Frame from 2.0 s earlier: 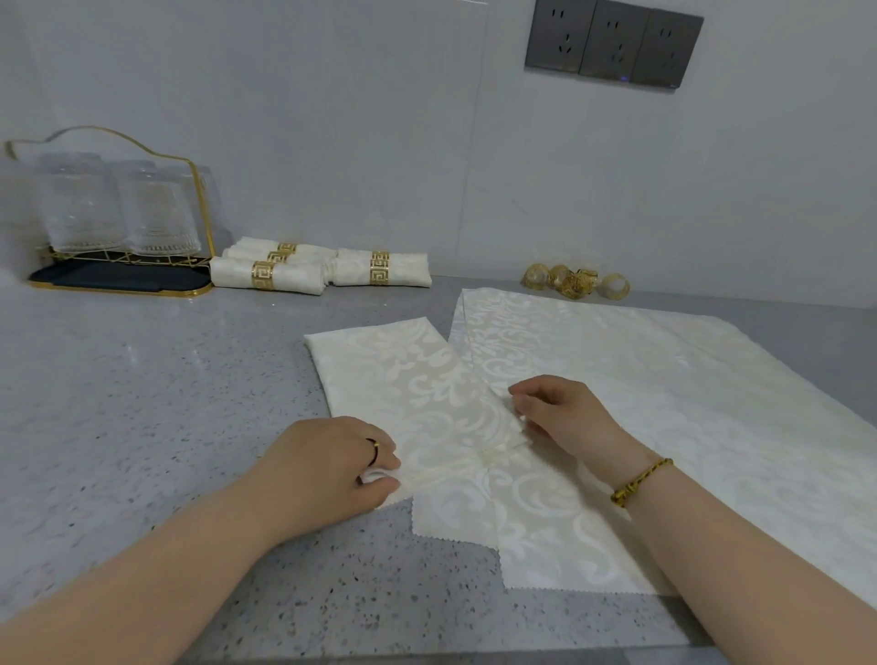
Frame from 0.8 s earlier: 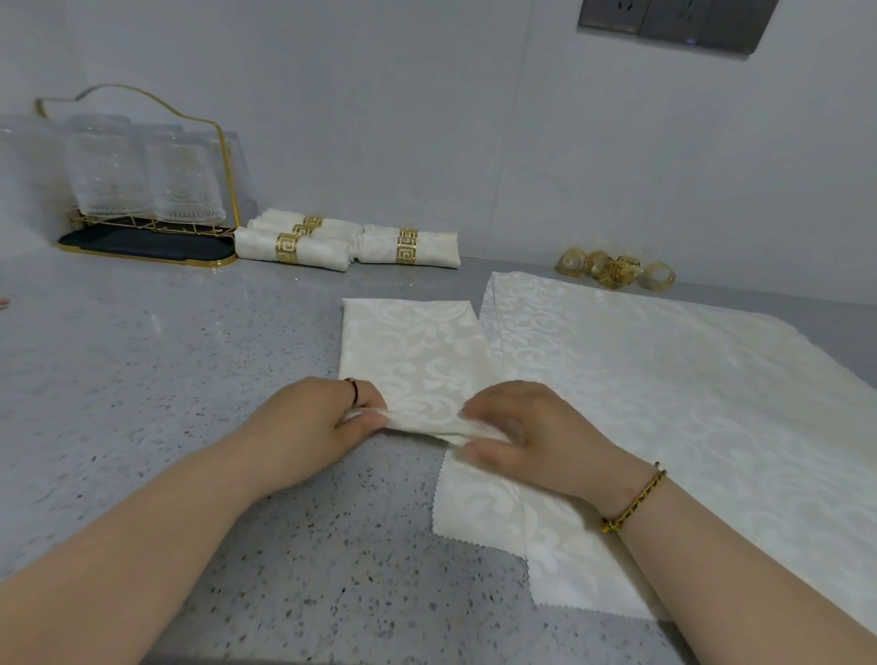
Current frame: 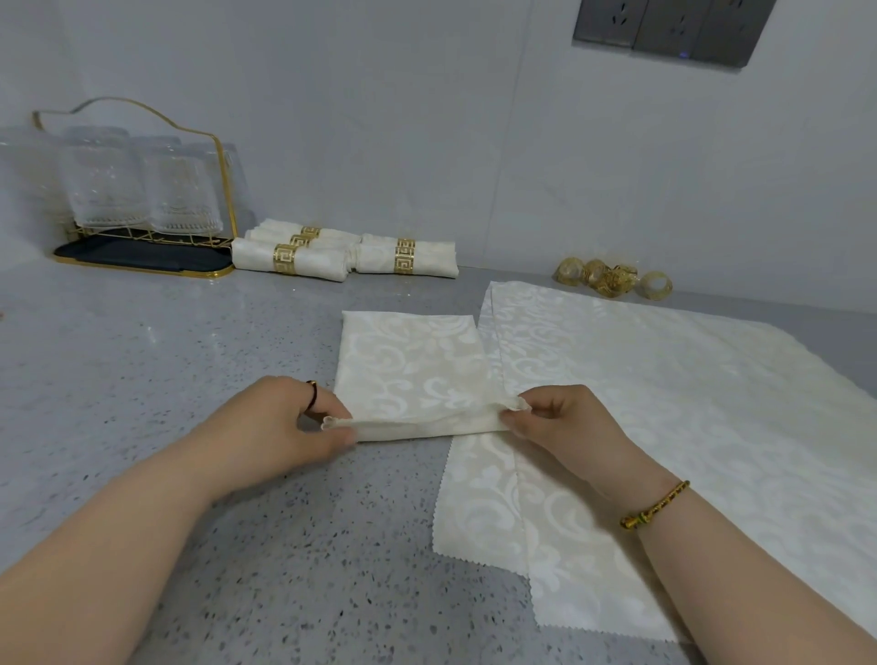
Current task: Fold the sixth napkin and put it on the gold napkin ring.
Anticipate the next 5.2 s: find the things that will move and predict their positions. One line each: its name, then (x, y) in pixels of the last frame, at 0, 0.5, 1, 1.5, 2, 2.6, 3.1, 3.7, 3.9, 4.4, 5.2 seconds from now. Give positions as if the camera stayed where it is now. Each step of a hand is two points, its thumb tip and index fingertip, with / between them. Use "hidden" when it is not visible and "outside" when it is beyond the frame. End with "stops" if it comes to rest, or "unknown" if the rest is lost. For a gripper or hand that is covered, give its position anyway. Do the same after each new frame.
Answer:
cream damask napkin: (415, 384) (417, 390) (418, 390) (416, 386) (412, 384) (412, 381) (407, 397) (405, 393) (405, 392) (403, 400) (419, 396)
left hand: (364, 431)/(363, 436) (349, 412)/(342, 414) (350, 425)/(380, 411) (351, 405)/(357, 405) (344, 380)/(342, 369) (365, 416)/(382, 366) (338, 379)/(353, 363) (367, 421)/(371, 365) (367, 408)/(369, 357) (347, 362)/(353, 352) (435, 411)/(432, 397)
right hand: (500, 410)/(513, 437) (489, 413)/(505, 419) (500, 435)/(482, 434) (492, 416)/(510, 441) (479, 382)/(521, 411) (492, 411)/(471, 390) (489, 393)/(498, 408) (470, 418)/(458, 378) (469, 404)/(458, 378) (464, 378)/(466, 376) (461, 405)/(454, 380)

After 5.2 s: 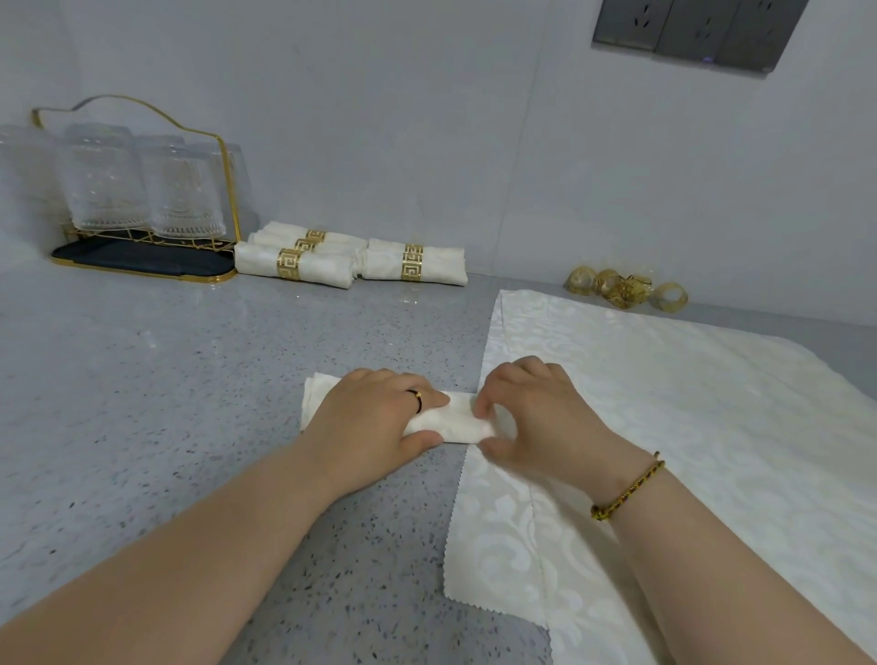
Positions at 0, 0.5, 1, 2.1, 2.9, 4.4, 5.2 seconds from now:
cream damask napkin: (428, 417) (448, 414) (443, 411) (388, 371) (366, 374) (349, 408) (353, 419)
gold napkin ring: (623, 295) (623, 295) (623, 295) (625, 294) (626, 293) (484, 362) (470, 380)
left hand: (446, 436)/(441, 417) (464, 428)/(462, 398) (480, 417)/(471, 386) (489, 378)/(492, 370) (476, 369)/(480, 353) (468, 364)/(436, 318) (499, 408)/(473, 346)
right hand: (473, 427)/(465, 400) (474, 419)/(465, 414) (474, 402)/(471, 402) (625, 314)/(621, 303) (643, 300)/(637, 301) (478, 368)/(478, 355) (470, 380)/(481, 370)

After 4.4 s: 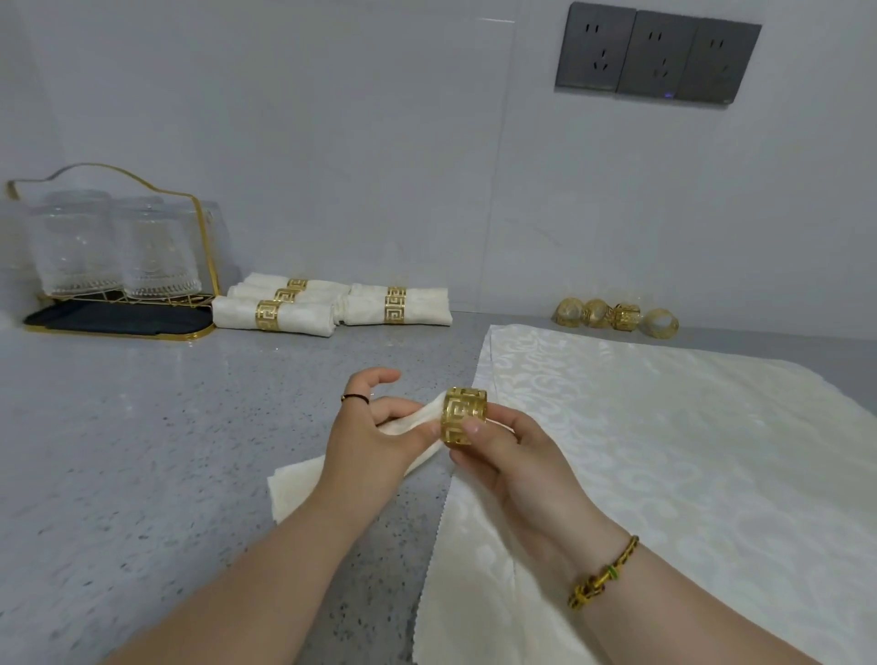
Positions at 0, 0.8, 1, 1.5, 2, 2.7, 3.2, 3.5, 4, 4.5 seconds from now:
cream damask napkin: (318, 477) (325, 488) (322, 482) (325, 479) (474, 438) (412, 480) (419, 480) (417, 476) (400, 379) (378, 321)
gold napkin ring: (463, 415) (449, 439) (453, 442) (464, 451) (433, 444) (449, 479) (455, 479) (453, 475) (425, 379) (396, 322)
left hand: (447, 418)/(409, 371) (482, 464)/(453, 396) (483, 462)/(458, 408) (491, 472)/(468, 418) (459, 449)/(445, 401) (386, 524)/(401, 449) (388, 498)/(393, 460) (416, 516)/(394, 432) (321, 374)/(321, 357) (325, 390)/(330, 369)
right hand: (457, 422)/(458, 406) (450, 436)/(460, 423) (460, 417)/(441, 434) (474, 452)/(468, 459) (527, 424)/(511, 429) (448, 496)/(440, 410) (448, 488)/(441, 431) (445, 486)/(440, 430) (423, 391)/(426, 351) (397, 329)/(405, 310)

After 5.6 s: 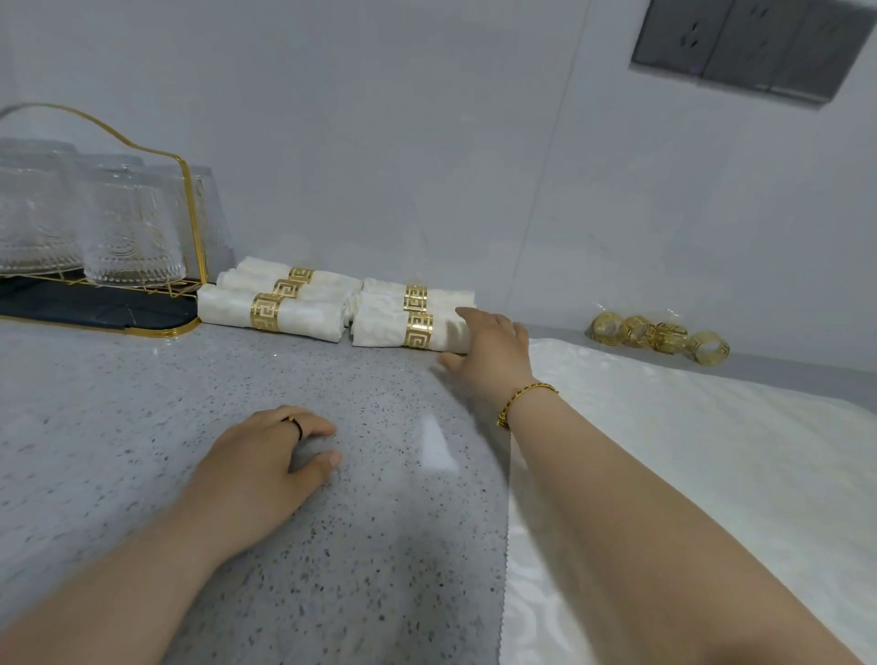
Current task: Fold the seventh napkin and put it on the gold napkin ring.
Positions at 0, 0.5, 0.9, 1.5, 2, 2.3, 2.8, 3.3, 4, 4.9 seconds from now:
cream damask napkin: (407, 328) (423, 335) stops
cream damask napkin: (713, 466) (713, 466) (713, 466) outside outside outside (613, 585) (552, 531) (554, 535) (569, 540)
left hand: (342, 426)/(346, 397) (481, 554)/(487, 517) outside outside (523, 638)/outside outside (259, 603)/(254, 545) (257, 517)/(290, 509) outside/(470, 628) (377, 596)/(358, 498)
right hand: (438, 348)/(456, 301) outside/(659, 588) outside/(694, 602) outside outside unknown

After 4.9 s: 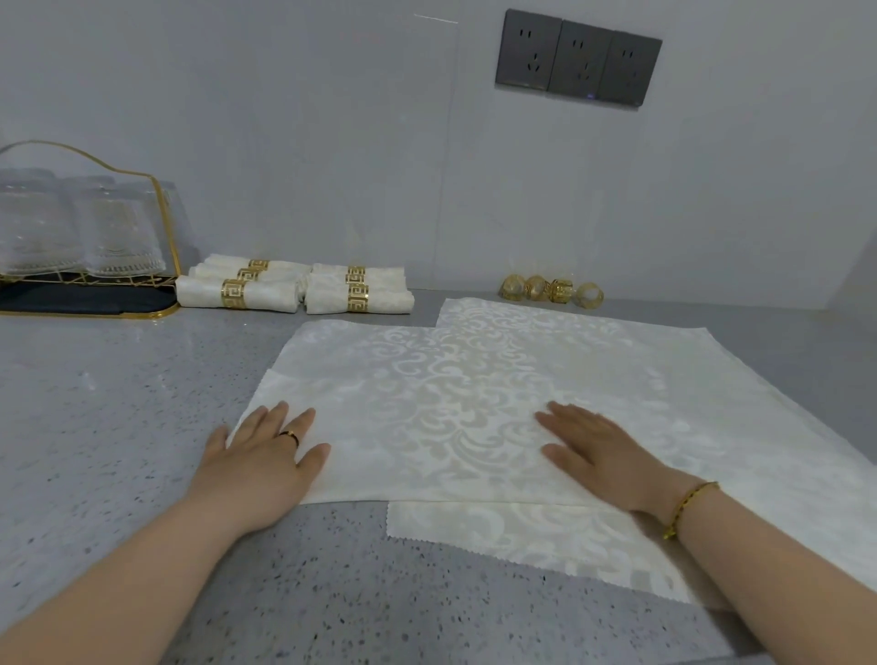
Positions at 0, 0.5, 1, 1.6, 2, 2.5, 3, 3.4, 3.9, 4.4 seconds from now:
cream damask napkin: (463, 418) (465, 416) (465, 416) (465, 416) (471, 429) (465, 417) (475, 421) (489, 434) stops
left hand: (325, 434)/(311, 391) (316, 431)/(294, 389) (313, 431)/(291, 387) (424, 411)/(409, 375) (426, 417)/(415, 378) (425, 416)/(415, 377) (348, 426)/(341, 317) (314, 418)/(345, 385) (272, 424)/(319, 391) (461, 399)/(457, 368)
right hand: (533, 444)/(527, 404) (542, 389)/(537, 380) (521, 380)/(523, 394) (519, 364)/(515, 372) (498, 337)/(488, 320) (488, 311)/(486, 313) (521, 382)/(520, 387) (541, 476)/(543, 492) (541, 482)/(550, 493) (544, 491)/(539, 493)

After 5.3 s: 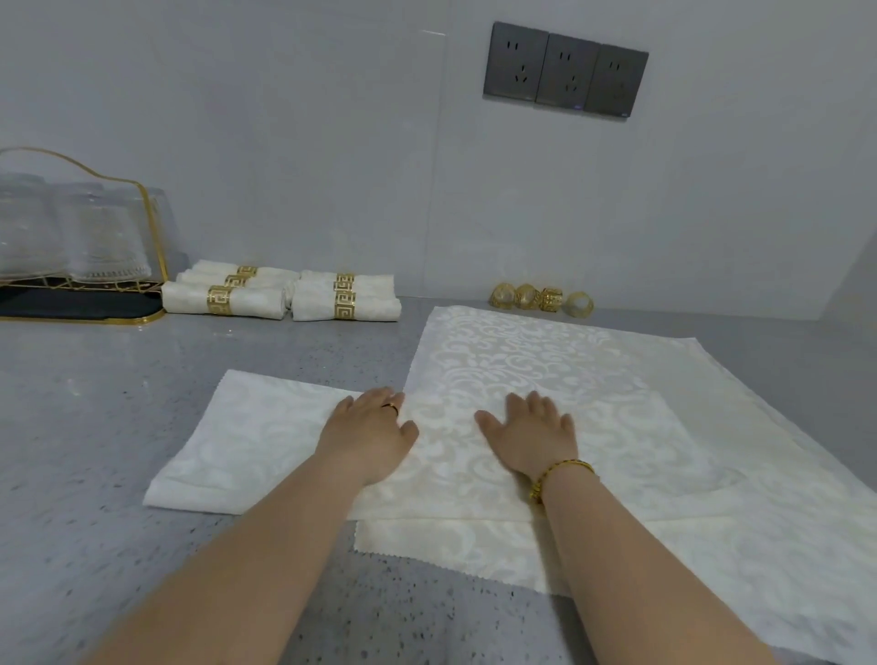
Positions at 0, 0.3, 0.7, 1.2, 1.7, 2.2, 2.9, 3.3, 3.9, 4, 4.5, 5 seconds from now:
cream damask napkin: (455, 450) (456, 454) (444, 453) (449, 446) (445, 451) (390, 457) (449, 431) (505, 450) (509, 455) (515, 456) (511, 455) (439, 440)
left hand: (411, 411)/(399, 379) (278, 411)/(261, 378) (270, 416)/(251, 381) (273, 421)/(247, 403) (224, 450)/(199, 464) (112, 408)/(115, 415) (509, 403)/(505, 391) (428, 368)/(434, 370) (467, 416)/(458, 389) (522, 486)/(500, 428) (456, 553)/(480, 535) (327, 421)/(348, 405)
right hand: (478, 410)/(507, 392) (566, 420)/(591, 421) (407, 447)/(409, 394) (405, 453)/(410, 409) (409, 451)/(396, 426) (284, 491)/(274, 479) (492, 370)/(518, 375) (579, 427)/(578, 438) (589, 436)/(603, 438) (588, 434)/(602, 433) (600, 440)/(601, 425) (532, 421)/(540, 436)

